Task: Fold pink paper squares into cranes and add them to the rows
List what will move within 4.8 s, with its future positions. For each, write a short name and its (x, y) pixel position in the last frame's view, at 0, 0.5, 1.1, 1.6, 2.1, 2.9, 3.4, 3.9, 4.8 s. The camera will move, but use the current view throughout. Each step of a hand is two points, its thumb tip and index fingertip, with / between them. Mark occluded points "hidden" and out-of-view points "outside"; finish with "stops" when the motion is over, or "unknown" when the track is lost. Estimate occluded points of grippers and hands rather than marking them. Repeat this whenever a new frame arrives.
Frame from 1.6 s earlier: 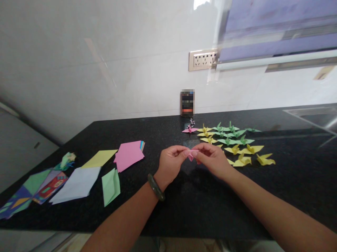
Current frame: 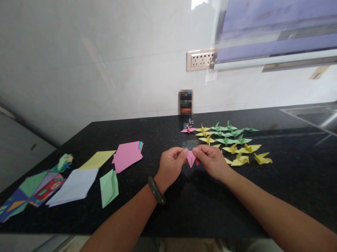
partly folded pink paper: (191, 157) (189, 155) (188, 148) (189, 151) (187, 152) (187, 149) (187, 147) stops
left hand: (189, 151)/(190, 156) (189, 149)/(189, 152) (187, 148)/(189, 146) (184, 147)/(185, 147) (184, 145)/(184, 150) (188, 150)/(189, 144) (187, 151)/(185, 143) (184, 144)/(187, 148) (182, 146)/(186, 146)
right hand: (193, 149)/(195, 161) (191, 151)/(190, 154) (190, 151)/(189, 147) (193, 150)/(190, 148) (191, 153)/(190, 146) (193, 148)/(194, 153) (193, 147)/(194, 152) (196, 148)/(197, 144) (198, 147)/(191, 141)

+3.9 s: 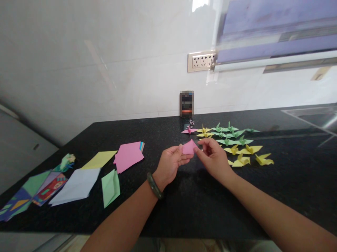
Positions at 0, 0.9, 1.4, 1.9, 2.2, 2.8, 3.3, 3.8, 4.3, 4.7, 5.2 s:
partly folded pink paper: (189, 147) (188, 146) (187, 145) (188, 150) (189, 151) (190, 152) (189, 151) (191, 149) (185, 154) (192, 157) (194, 157)
left hand: (185, 145)/(188, 149) (183, 146)/(186, 147) (182, 146)/(186, 146) (184, 145)/(188, 149) (184, 145)/(189, 150) (185, 145)/(189, 151) (185, 145)/(189, 152) (188, 148)/(191, 150) (185, 147)/(188, 150) (189, 148)/(194, 153) (193, 152)/(195, 154)
right hand: (196, 148)/(197, 144) (199, 148)/(191, 142) (198, 149)/(193, 146) (195, 146)/(195, 152) (196, 148)/(197, 157) (196, 147)/(197, 155) (197, 150)/(196, 149) (193, 154)/(187, 154) (190, 160)/(188, 165) (191, 153)/(193, 152) (194, 151)/(196, 155)

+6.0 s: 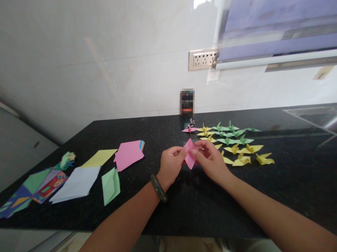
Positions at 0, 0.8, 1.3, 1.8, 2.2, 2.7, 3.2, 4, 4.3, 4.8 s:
partly folded pink paper: (190, 154) (184, 150) (187, 154) (190, 155) (189, 157) (193, 164) (190, 147) (189, 145) (189, 147) (192, 151)
left hand: (189, 148)/(190, 153) (182, 143)/(183, 152) (187, 146)/(189, 153) (190, 148)/(192, 156) (193, 151)/(192, 156) (197, 156)/(195, 161) (169, 137)/(186, 142) (192, 151)/(195, 155) (191, 150)/(191, 158) (190, 153)/(188, 163)
right hand: (193, 151)/(194, 146) (187, 169)/(188, 170) (191, 151)/(191, 152) (191, 151)/(194, 156) (191, 153)/(195, 159) (193, 150)/(195, 154) (197, 143)/(199, 147) (186, 157)/(188, 162) (192, 151)/(194, 144) (198, 150)/(193, 149)

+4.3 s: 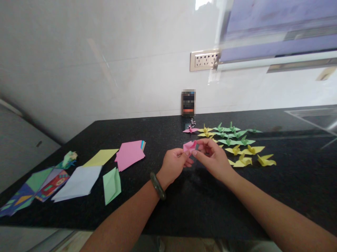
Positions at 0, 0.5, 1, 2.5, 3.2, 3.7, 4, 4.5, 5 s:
partly folded pink paper: (190, 147) (193, 151) (192, 151) (194, 152) (195, 153) (195, 153) (194, 153) (192, 153) (192, 151)
left hand: (192, 151)/(192, 158) (190, 153)/(189, 163) (189, 153)/(187, 163) (192, 154)/(192, 150) (192, 155)/(195, 147) (191, 156)/(197, 147) (191, 156)/(196, 148) (191, 156)/(193, 149) (192, 152)/(193, 149)
right hand: (193, 151)/(195, 145) (198, 151)/(194, 150) (200, 147)/(195, 146) (192, 151)/(191, 152) (198, 146)/(198, 150) (199, 145)/(196, 148) (197, 145)/(195, 148) (197, 145)/(197, 148) (195, 148)/(196, 153)

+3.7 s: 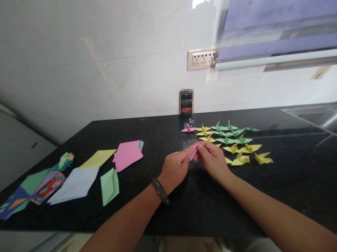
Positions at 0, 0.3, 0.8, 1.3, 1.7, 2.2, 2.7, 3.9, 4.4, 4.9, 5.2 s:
partly folded pink paper: (193, 152) (193, 152) (191, 153) (190, 150) (190, 150) (191, 151) (191, 151) (193, 152) (189, 153) (187, 152) (186, 151)
left hand: (189, 156)/(195, 146) (190, 156)/(195, 147) (189, 156)/(192, 149) (191, 151)/(191, 148) (191, 152)/(191, 143) (191, 154)/(193, 143) (191, 154)/(193, 144) (192, 155)/(192, 144) (193, 153)/(192, 151) (192, 153)/(191, 154) (187, 149)/(190, 151)
right hand: (197, 144)/(194, 148) (195, 145)/(193, 147) (195, 144)/(196, 148) (193, 147)/(195, 152) (193, 148)/(191, 145) (193, 147)/(193, 148) (193, 147)/(195, 148) (201, 138)/(198, 147) (193, 153)/(190, 154) (193, 157)/(186, 155) (191, 158)/(185, 153)

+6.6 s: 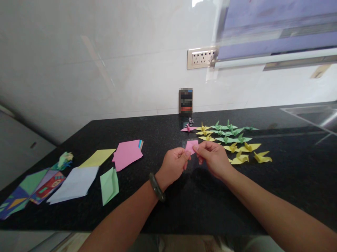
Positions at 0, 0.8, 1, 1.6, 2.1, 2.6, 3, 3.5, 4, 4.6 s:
partly folded pink paper: (192, 147) (192, 152) (191, 154) (191, 151) (191, 149) (193, 144) (189, 146) stops
left hand: (191, 151)/(190, 160) (189, 149)/(190, 145) (191, 152)/(190, 146) (191, 148)/(189, 146) (192, 145)/(191, 151) (199, 151)/(199, 145) (192, 147)/(192, 147) (193, 149)/(195, 149) (188, 145)/(189, 147) (191, 151)/(192, 150)
right hand: (193, 147)/(198, 153) (193, 146)/(199, 154) (193, 147)/(199, 154) (192, 147)/(194, 151) (192, 147)/(196, 151) (197, 140)/(194, 148) (193, 146)/(194, 144) (194, 149)/(191, 146) (195, 149)/(189, 144) (194, 150)/(194, 149)

